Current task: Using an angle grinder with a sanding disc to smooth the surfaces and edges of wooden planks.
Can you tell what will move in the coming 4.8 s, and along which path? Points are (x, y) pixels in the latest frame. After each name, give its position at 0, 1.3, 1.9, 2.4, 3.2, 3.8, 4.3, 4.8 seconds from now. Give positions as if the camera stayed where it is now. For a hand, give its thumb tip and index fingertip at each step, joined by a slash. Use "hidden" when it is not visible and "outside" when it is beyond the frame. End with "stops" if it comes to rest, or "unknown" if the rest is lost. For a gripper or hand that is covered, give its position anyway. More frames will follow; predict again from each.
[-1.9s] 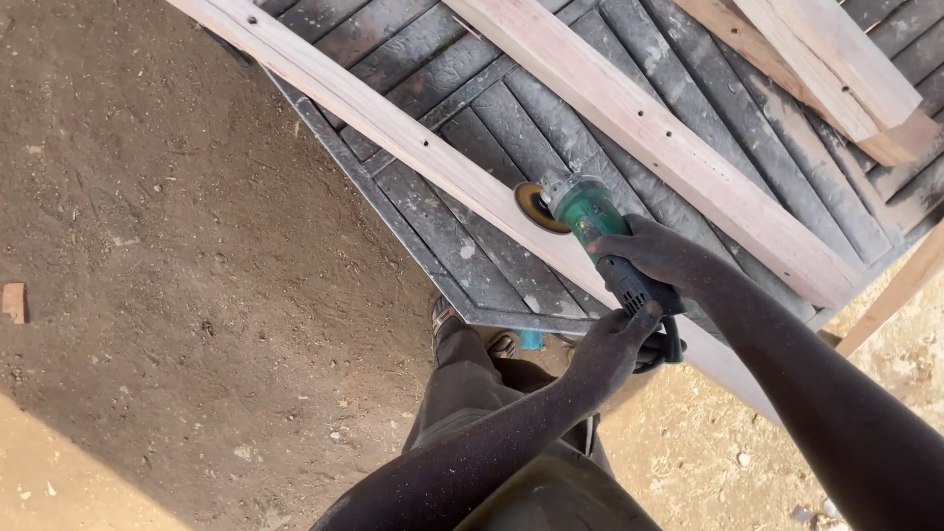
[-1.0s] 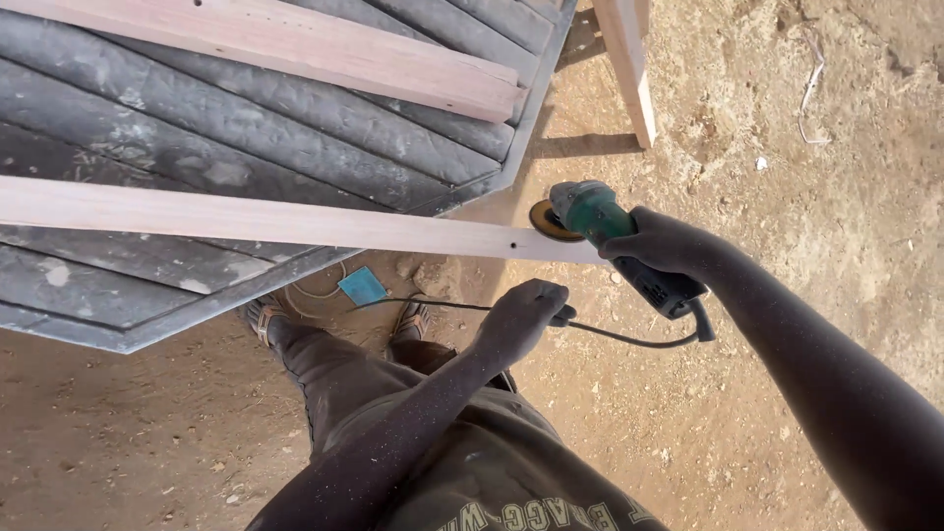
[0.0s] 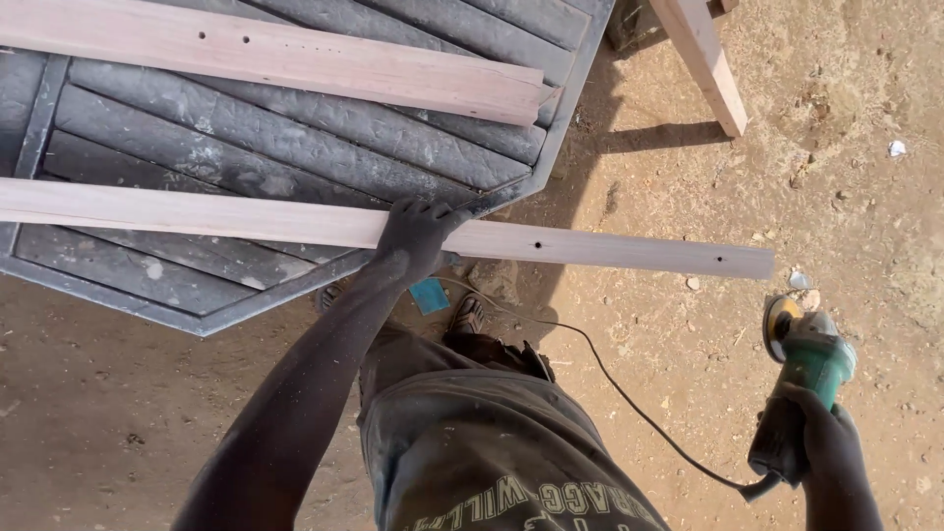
green angle grinder: (799, 391) (420, 203) outside outside outside outside (71, 179) (233, 215)
left hand: (439, 252)/(469, 211) (359, 300)/(416, 307) outside outside outside outside (71, 187)/(136, 187) (238, 215)/(298, 236)
right hand: (788, 387)/(783, 396) (419, 214)/(420, 227) outside outside outside outside (48, 206)/(112, 186) (216, 227)/(256, 218)

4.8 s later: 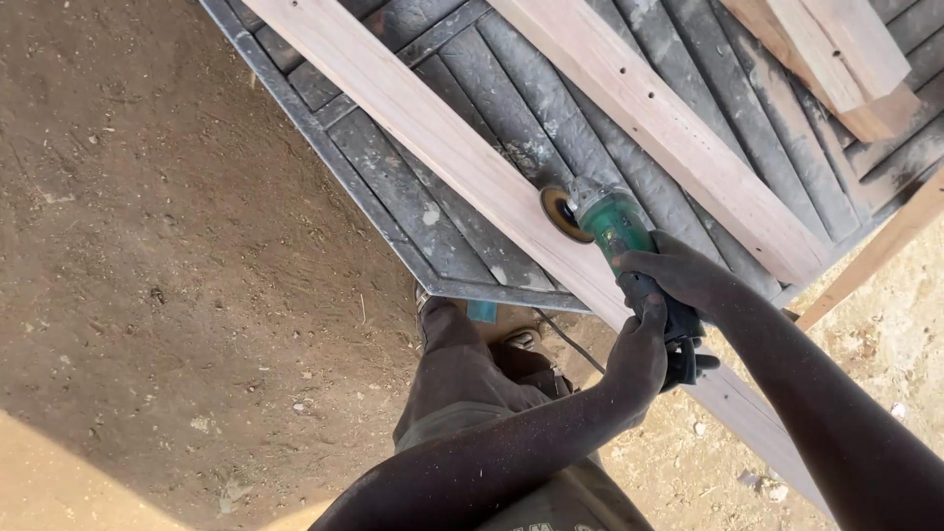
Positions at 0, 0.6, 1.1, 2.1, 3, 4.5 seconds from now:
green angle grinder: (627, 258) (788, 388) (911, 513) outside outside outside
long pale wooden plank: (465, 162) (465, 162) (499, 209) (461, 195) (452, 181) (495, 148)
left hand: (669, 277)/(682, 314) (830, 429)/(832, 462) (691, 390)/(730, 341) (630, 347)/(676, 318) (632, 356)/(674, 317) (685, 328)/(707, 295)
right hand: (612, 261)/(624, 264) (778, 393)/(778, 380) (892, 517)/(902, 514) outside outside outside

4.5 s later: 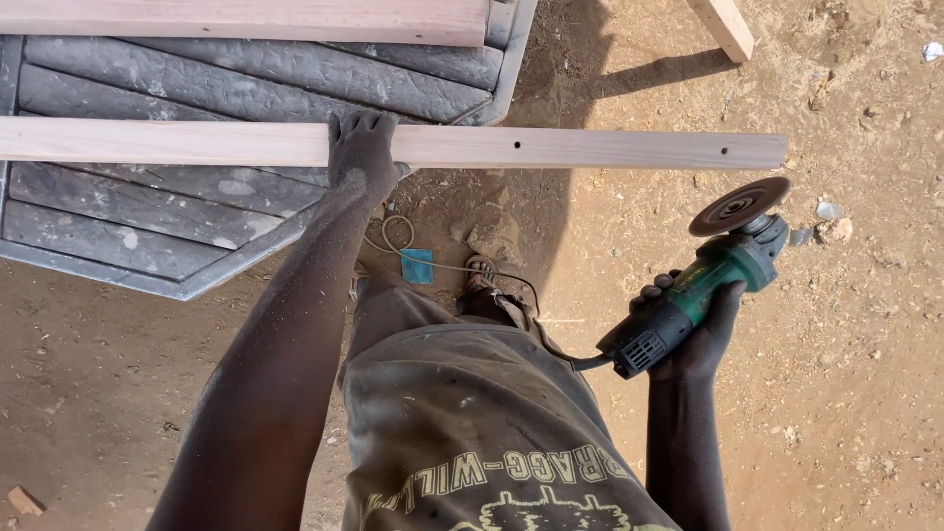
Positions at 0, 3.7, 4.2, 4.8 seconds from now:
green angle grinder: (705, 292) hidden outside outside
long pale wooden plank: (184, 142) outside outside outside
left hand: (404, 168)/(393, 123) outside outside outside

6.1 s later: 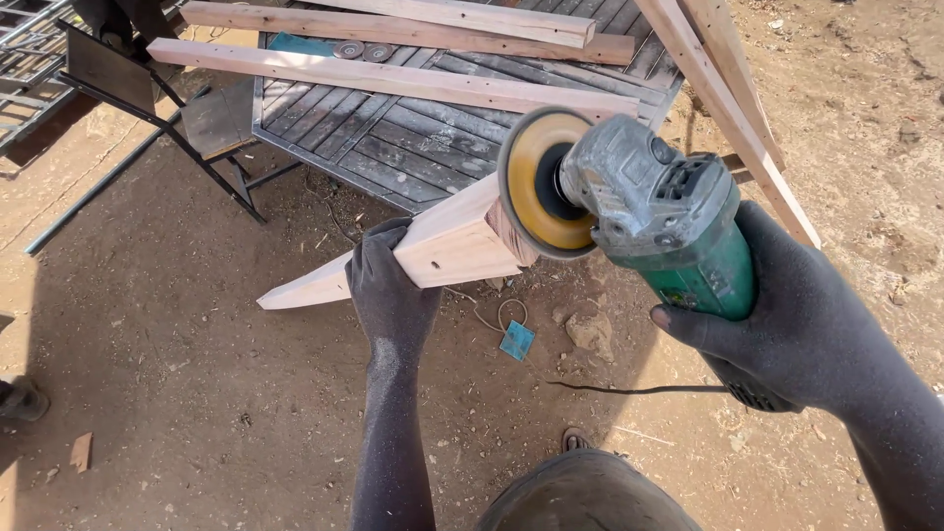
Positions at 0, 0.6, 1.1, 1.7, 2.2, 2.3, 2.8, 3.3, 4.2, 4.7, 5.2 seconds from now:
green angle grinder: (690, 265) (704, 292) (746, 280) (705, 260) (722, 239) (719, 248) (694, 268) (705, 254) (709, 214) (646, 170) (510, 6)
long pale wooden plank: (413, 254) (412, 257) (415, 252) (407, 249) (405, 244) (410, 245) (409, 247) (414, 244) (403, 227) (239, 128) (185, 44)
left hand: (439, 266)/(403, 241) (436, 272)/(404, 246) (442, 267)/(409, 241) (434, 265)/(401, 237) (432, 259)/(402, 230) (437, 260)/(407, 232) (438, 265)/(410, 235) (440, 260)/(413, 231) (437, 238)/(400, 207) (312, 140)/(209, 94) (245, 43)/(137, 19)
right hand: (661, 321)/(694, 242) (678, 345)/(696, 262) (712, 329)/(721, 256) (677, 308)/(700, 249) (689, 282)/(716, 239) (685, 291)/(703, 233) (666, 313)/(672, 224) (679, 299)/(695, 245) (677, 255)/(692, 192) (616, 208)/(628, 153) (483, 72)/(513, 23)

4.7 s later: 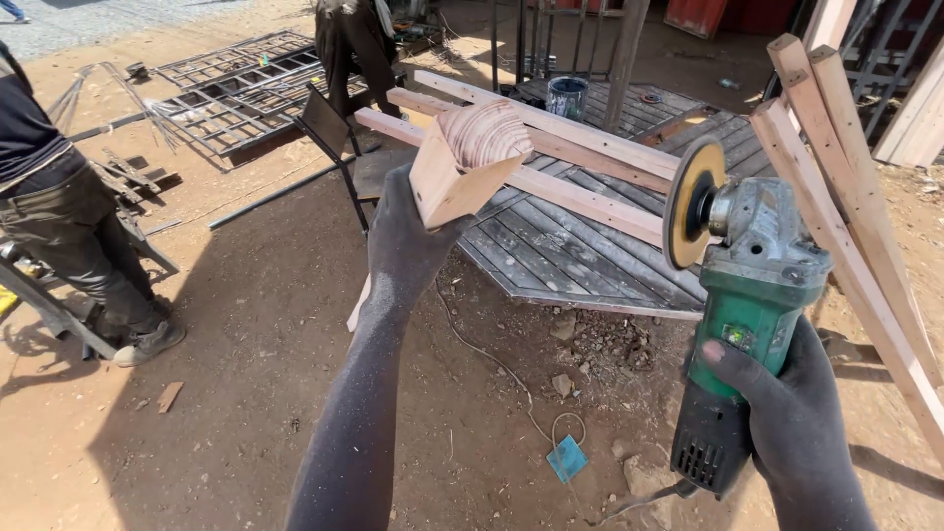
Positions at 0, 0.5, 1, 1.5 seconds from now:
green angle grinder: (742, 324) (653, 171) (628, 136) (588, 150)
long pale wooden plank: (425, 199) (414, 139) (429, 142) (420, 155)
left hand: (469, 219)/(416, 173) (450, 146)/(394, 119) (471, 158)/(412, 135) (466, 158)/(412, 135)
right hand: (705, 348)/(728, 305) (618, 210)/(652, 181) (594, 159)/(620, 138) (552, 168)/(584, 151)

